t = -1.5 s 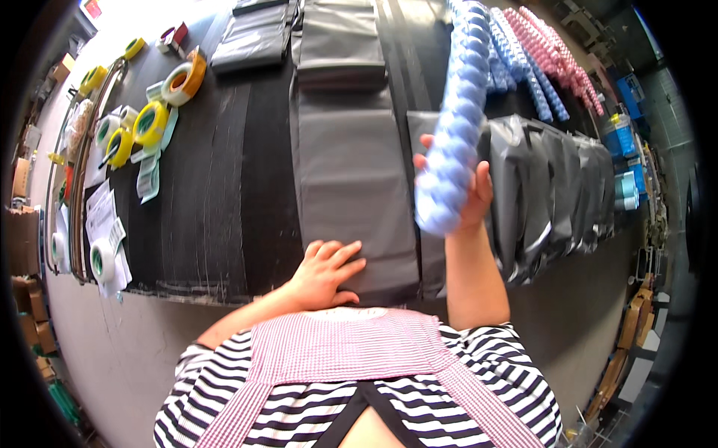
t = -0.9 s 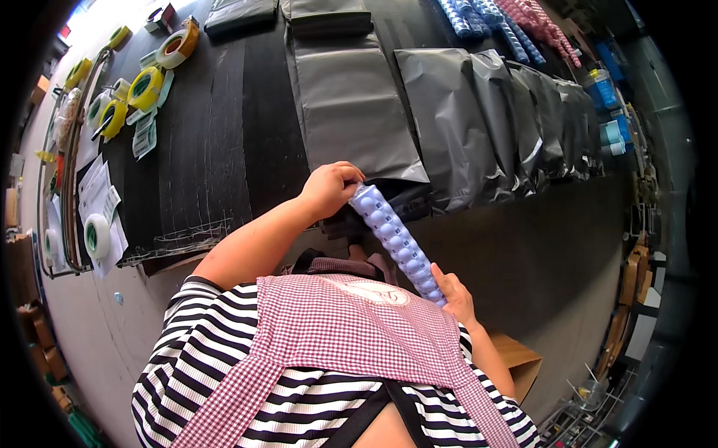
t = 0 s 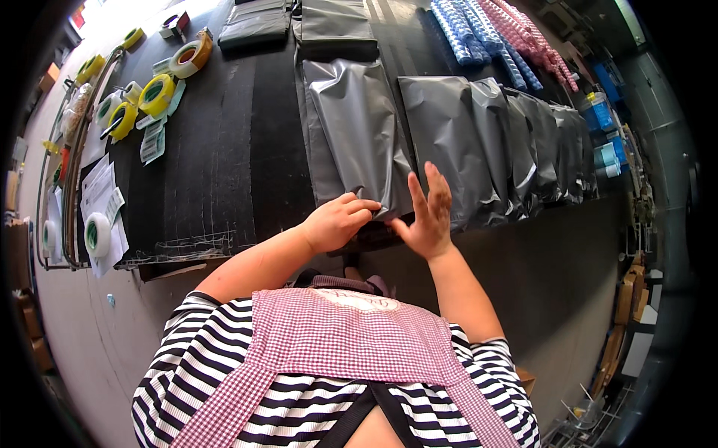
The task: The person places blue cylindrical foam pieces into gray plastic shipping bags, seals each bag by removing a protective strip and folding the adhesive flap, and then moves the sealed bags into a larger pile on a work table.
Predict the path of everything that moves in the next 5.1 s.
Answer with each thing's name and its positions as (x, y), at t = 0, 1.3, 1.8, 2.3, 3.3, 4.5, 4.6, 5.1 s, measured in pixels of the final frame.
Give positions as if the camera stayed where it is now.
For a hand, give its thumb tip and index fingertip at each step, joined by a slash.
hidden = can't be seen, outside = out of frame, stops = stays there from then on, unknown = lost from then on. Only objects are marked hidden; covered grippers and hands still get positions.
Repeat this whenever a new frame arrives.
gray plastic shipping bag: (359, 134) (340, 116) (348, 82) (353, 126) (382, 133) (379, 142) (383, 142) (373, 141)
left hand: (361, 224)/(366, 221) (304, 27)/(299, 37) (294, 87)/(303, 84) (299, 102)/(281, 100) (385, 211)/(387, 199) (418, 224)/(418, 217) (417, 225)/(417, 219) (324, 299)/(317, 298)
right hand: (391, 221)/(404, 178) (353, 14)/(345, 22) (391, 102)/(383, 98) (410, 153)/(390, 139) (419, 229)/(416, 218) (424, 228)/(414, 225) (425, 224)/(416, 224) (417, 208)/(415, 215)

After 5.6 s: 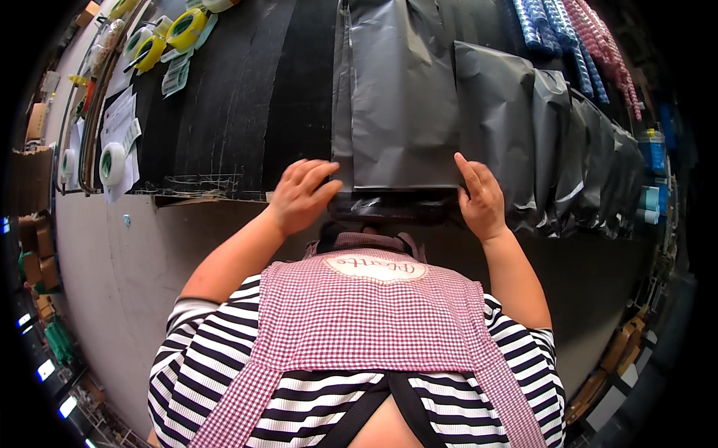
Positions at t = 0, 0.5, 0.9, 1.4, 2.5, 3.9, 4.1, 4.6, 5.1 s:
gray plastic shipping bag: (402, 106) (403, 109) (402, 100) (399, 97) (479, 111) (554, 142) stops
gray plastic shipping bag: hidden hidden hidden hidden hidden (608, 169) (608, 169) (608, 176) (621, 188)
left hand: (324, 194)/(333, 187) (353, 204)/(354, 201) (365, 176)/(349, 183) (358, 169)/(346, 152) (366, 109)/(355, 107) (580, 133)/(584, 115) (622, 213)/(630, 207) (613, 180)/(615, 160) (626, 189)/(628, 168)
right hand: (467, 187)/(458, 162) (457, 202)/(453, 202) (447, 176)/(450, 189) (436, 166)/(449, 168) (465, 182)/(480, 139) (597, 264)/(597, 259) (618, 243)/(613, 239) (612, 212)/(612, 210) (636, 224)/(636, 225)

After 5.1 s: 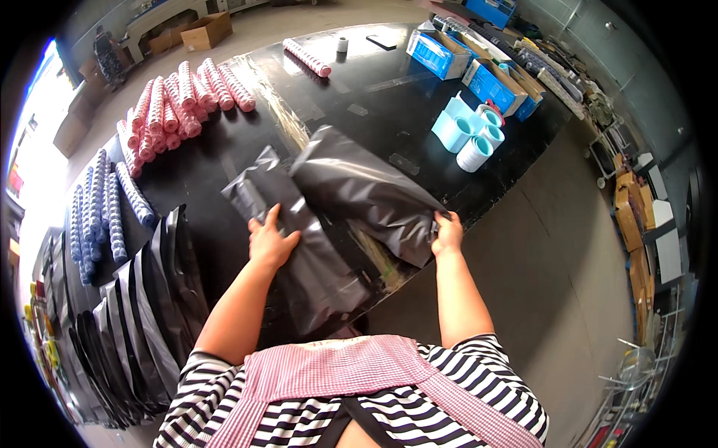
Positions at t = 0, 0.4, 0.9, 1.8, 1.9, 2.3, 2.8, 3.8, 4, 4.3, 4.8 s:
gray plastic shipping bag: (370, 193) (430, 175) (431, 167) stops
gray plastic shipping bag: (297, 241) (378, 199) (381, 187) (381, 187) (381, 187) (381, 187) (381, 187) (381, 187) (381, 187) (381, 187) (380, 180)
gray plastic shipping bag: (179, 274) (179, 274) (179, 274) (206, 269) (226, 250) (326, 205) (343, 210) (342, 204) (342, 204) (342, 204) (335, 217)
gray plastic shipping bag: (157, 297) (157, 297) (157, 297) (214, 287) (241, 276) (296, 226) (294, 225) (282, 236) (279, 242) (278, 231) (278, 231)
gray plastic shipping bag: (137, 314) (137, 314) (137, 314) (184, 295) (198, 286) (254, 256) (255, 256) (222, 269) stops
left hand: (298, 236)/(276, 205) (382, 188)/(359, 163) (282, 261)/(274, 242) (205, 336)/(183, 314) (230, 328)/(205, 305) (294, 278)/(263, 248) (287, 273)/(257, 253) (239, 292)/(206, 261) (240, 290)/(209, 259) (334, 256)/(341, 234) (371, 223)/(350, 210)
right hand: (436, 211)/(439, 211) (474, 204)/(476, 204) (466, 218)/(465, 207) (225, 304)/(228, 286) (249, 284)/(250, 272) (344, 208)/(342, 211) (366, 210)/(375, 197) (274, 281)/(264, 230) (291, 259)/(281, 222) (402, 196)/(391, 184) (387, 204)/(377, 192)

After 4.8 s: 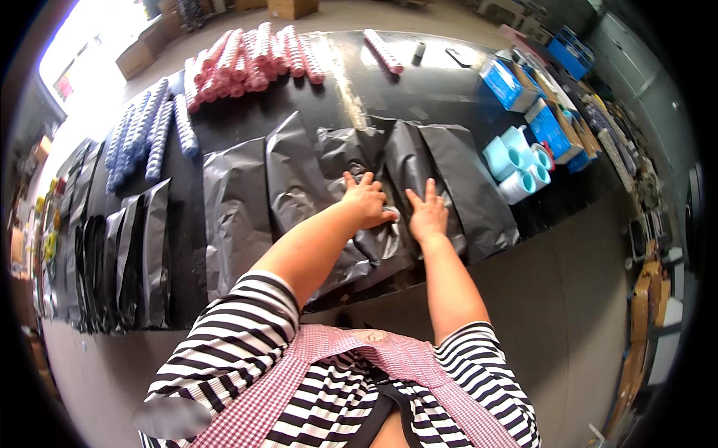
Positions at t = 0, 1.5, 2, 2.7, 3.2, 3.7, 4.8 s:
gray plastic shipping bag: (81, 274) (81, 274) (81, 274) (81, 274) (81, 274) (81, 274) (88, 287)
gray plastic shipping bag: (417, 181) (299, 223) (299, 223) (299, 223) (299, 223) (299, 223) hidden
gray plastic shipping bag: (365, 202) (261, 223) (261, 223) (261, 223) (261, 223) (261, 223) hidden
gray plastic shipping bag: (155, 255) (125, 245) (170, 259) (174, 245) (159, 245) (159, 245) hidden
gray plastic shipping bag: (129, 260) (129, 260) (120, 250) (148, 263) (140, 260) (133, 249) (120, 256)
gray plastic shipping bag: (112, 267) (112, 267) (112, 267) (112, 267) (129, 254) (129, 270) (125, 260)
gray plastic shipping bag: hidden (81, 284) (81, 284) (81, 284) (103, 278) (112, 273) (115, 274)
gray plastic shipping bag: hidden (78, 284) (78, 284) (78, 284) (78, 284) (78, 284) (89, 271)
left hand: (396, 218)/(380, 201) (141, 286)/(134, 254) (139, 270)/(136, 255) (130, 273)/(123, 258) (133, 288)/(122, 263) (119, 281)/(107, 265) (106, 303)/(99, 277)
right hand: (417, 207)/(411, 192) (181, 277)/(170, 256) (180, 260)/(181, 236) (179, 262)/(173, 237) (157, 297)/(148, 281) (144, 294)/(129, 277) (129, 293)/(125, 283)

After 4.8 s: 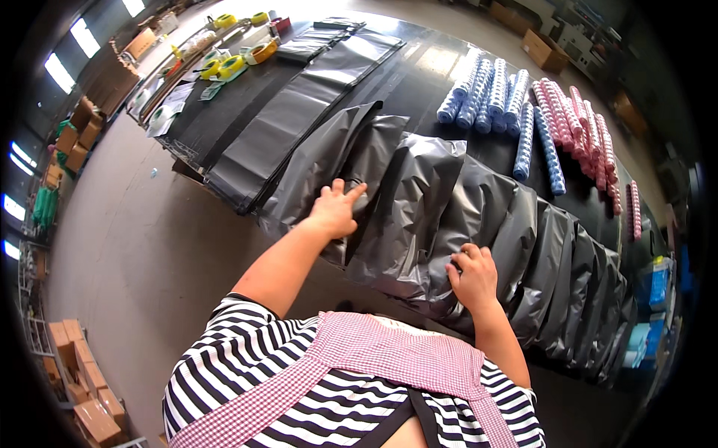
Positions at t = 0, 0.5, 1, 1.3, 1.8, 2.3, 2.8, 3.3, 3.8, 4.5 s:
blue foam cylinder: hidden (459, 82) (459, 82) (459, 77) (438, 58) (288, 150) (242, 223) (240, 192) (244, 191) (236, 225)
gray plastic shipping bag: (314, 174) (340, 177) (353, 166) (347, 173) stops
gray plastic shipping bag: (286, 121) (286, 121) (286, 121) (286, 121) (286, 121) (291, 135) (292, 135) (298, 101) (305, 105) (284, 127)
gray plastic shipping bag: (406, 213) (438, 208) (431, 216) hidden hidden hidden hidden hidden hidden hidden
gray plastic shipping bag: (368, 174) (387, 200) (387, 187) (387, 187) (387, 187) hidden hidden hidden hidden hidden
left hand: (348, 223)/(363, 187) (360, 205)/(370, 175) (339, 197)/(357, 178) (339, 206)/(354, 183) (340, 198)/(353, 169) (232, 189)/(244, 182) (252, 176)/(257, 174) (263, 136)/(265, 136) (268, 131)/(270, 131) (227, 192)/(227, 192)
right hand: (449, 268)/(451, 253) (398, 243)/(411, 209) (433, 157)/(441, 143) (445, 94)/(456, 78) (458, 82)/(439, 76) (272, 203)/(294, 195) (220, 281)/(247, 257) (223, 223)/(254, 205) (222, 221)/(250, 208) (248, 225)/(254, 222)

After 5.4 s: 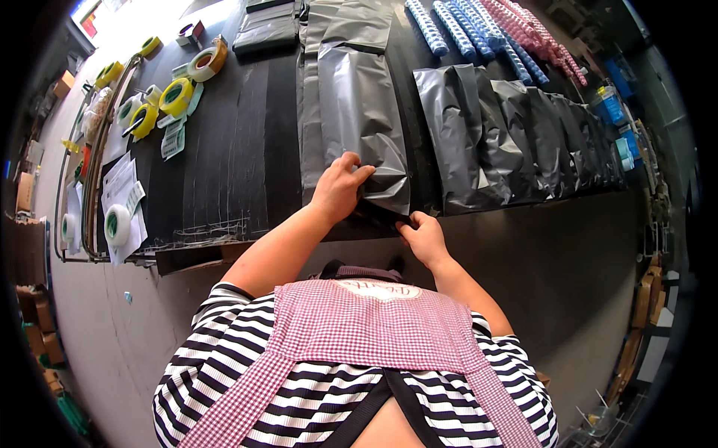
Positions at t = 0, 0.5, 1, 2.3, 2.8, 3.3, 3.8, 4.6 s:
gray plastic shipping bag: (361, 129) (362, 120) (358, 125) (347, 137) (359, 136) (364, 145) (364, 143) (362, 149)
left hand: (354, 187)/(372, 170) (314, 222)/(318, 220) (327, 55)/(314, 56) (305, 61)/(310, 74) (342, 155)/(313, 125) (342, 185)/(332, 152) (412, 232)/(412, 226) (322, 284)/(314, 282)
right hand: (397, 224)/(408, 233) (408, 125)/(406, 127) (374, 45)/(375, 43) (394, 130)/(378, 114) (400, 142)/(396, 124) (417, 220)/(416, 206) (421, 240)/(411, 234) (413, 219)/(411, 225)

